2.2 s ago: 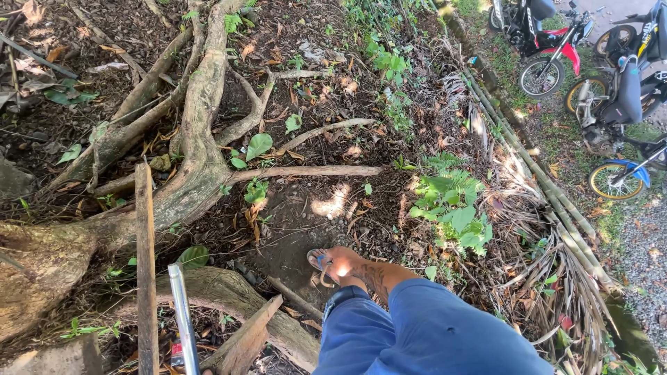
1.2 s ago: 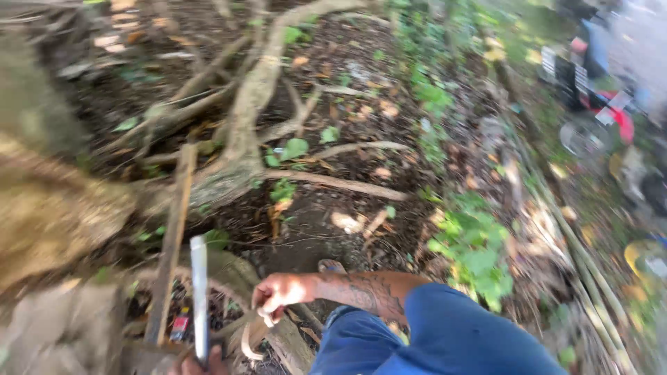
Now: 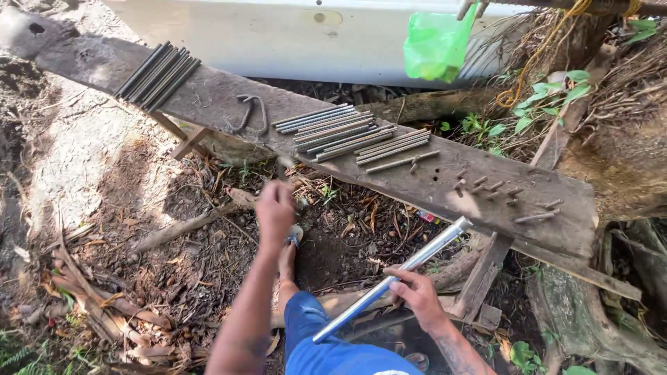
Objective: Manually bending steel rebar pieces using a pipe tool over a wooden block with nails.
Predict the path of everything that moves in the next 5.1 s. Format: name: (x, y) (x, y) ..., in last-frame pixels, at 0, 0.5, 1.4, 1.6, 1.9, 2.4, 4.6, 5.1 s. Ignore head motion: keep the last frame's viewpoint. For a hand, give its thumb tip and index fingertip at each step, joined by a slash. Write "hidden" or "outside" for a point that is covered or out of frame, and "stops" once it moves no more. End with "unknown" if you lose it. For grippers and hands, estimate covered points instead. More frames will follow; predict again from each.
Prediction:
shiny metal pipe: (393, 279) (391, 290) (396, 272) (391, 262) (372, 219) (281, 207) (550, 300) (511, 286)
bent rebar hook: (281, 172) (240, 69) (211, 54) (230, 23) stops
short straight rebar piece: (403, 162) (403, 162) (403, 162) (403, 162) (403, 162) (394, 152) hidden hidden
left hand: (284, 185)/(290, 191) (251, 106)/(233, 106) (215, 95)/(194, 90) (283, 153)/(275, 137) (356, 273)/(350, 270) (292, 248)/(285, 253) unknown
right hand: (393, 284)/(386, 272) (400, 289)/(391, 282) (407, 270)/(396, 267) (401, 258)/(388, 254) (378, 241)/(366, 229) (438, 139)/(438, 147) (548, 339)/(514, 333) unknown

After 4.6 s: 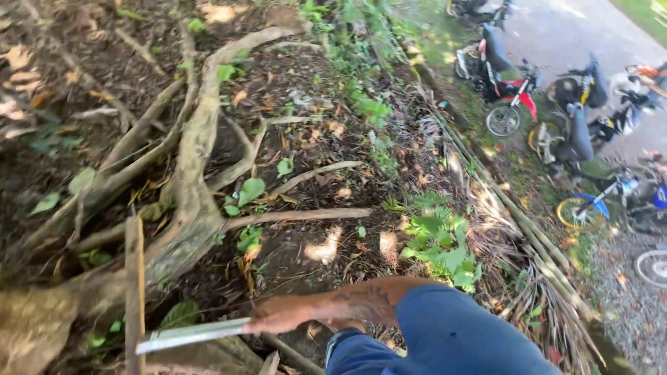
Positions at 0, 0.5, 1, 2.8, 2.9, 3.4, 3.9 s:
shiny metal pipe: (203, 333) (210, 357) outside (101, 339) (104, 336) (85, 326) (62, 348)

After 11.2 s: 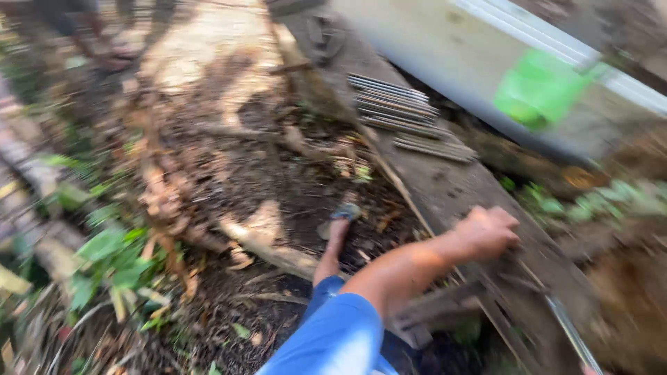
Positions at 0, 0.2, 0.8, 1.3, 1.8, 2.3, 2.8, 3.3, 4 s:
shiny metal pipe: (573, 335) outside outside outside outside outside outside outside outside
short straight rebar piece: (526, 271) (512, 270) (506, 262) (508, 272) (518, 277) (531, 294) (534, 295) (518, 285) (524, 285)
left hand: (501, 245)/(513, 243) (484, 251)/(501, 241) (478, 226)/(502, 224) (487, 244)/(498, 243) (485, 244)/(498, 244) (518, 279)/(524, 279) (518, 281)/(528, 284) stops
right hand: (589, 364)/(584, 363) (573, 369)/(580, 374) outside outside outside outside outside outside outside

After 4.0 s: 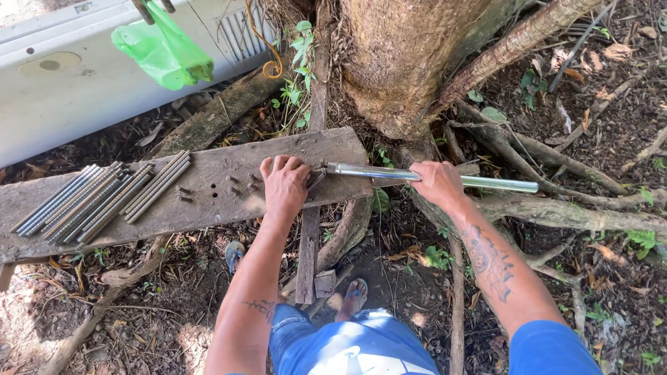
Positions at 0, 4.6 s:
short straight rebar piece: (314, 169) (299, 168)
left hand: (304, 177)/(309, 171) (265, 181)/(267, 170)

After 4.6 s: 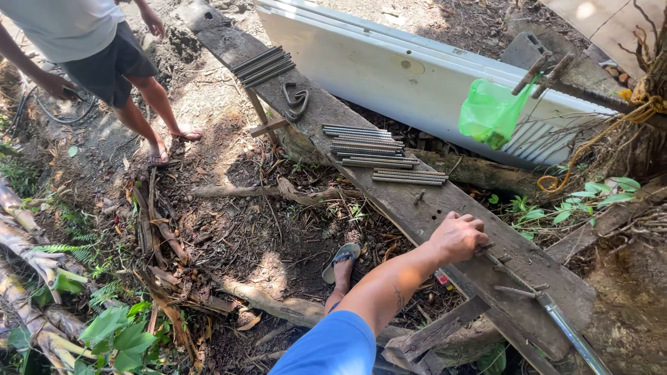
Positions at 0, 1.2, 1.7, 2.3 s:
short straight rebar piece: (511, 273) (509, 279) (501, 267) (478, 272)
left hand: (474, 248)/(484, 245) (469, 251)/(483, 249) (473, 241)/(486, 241) (480, 249)/(520, 221)

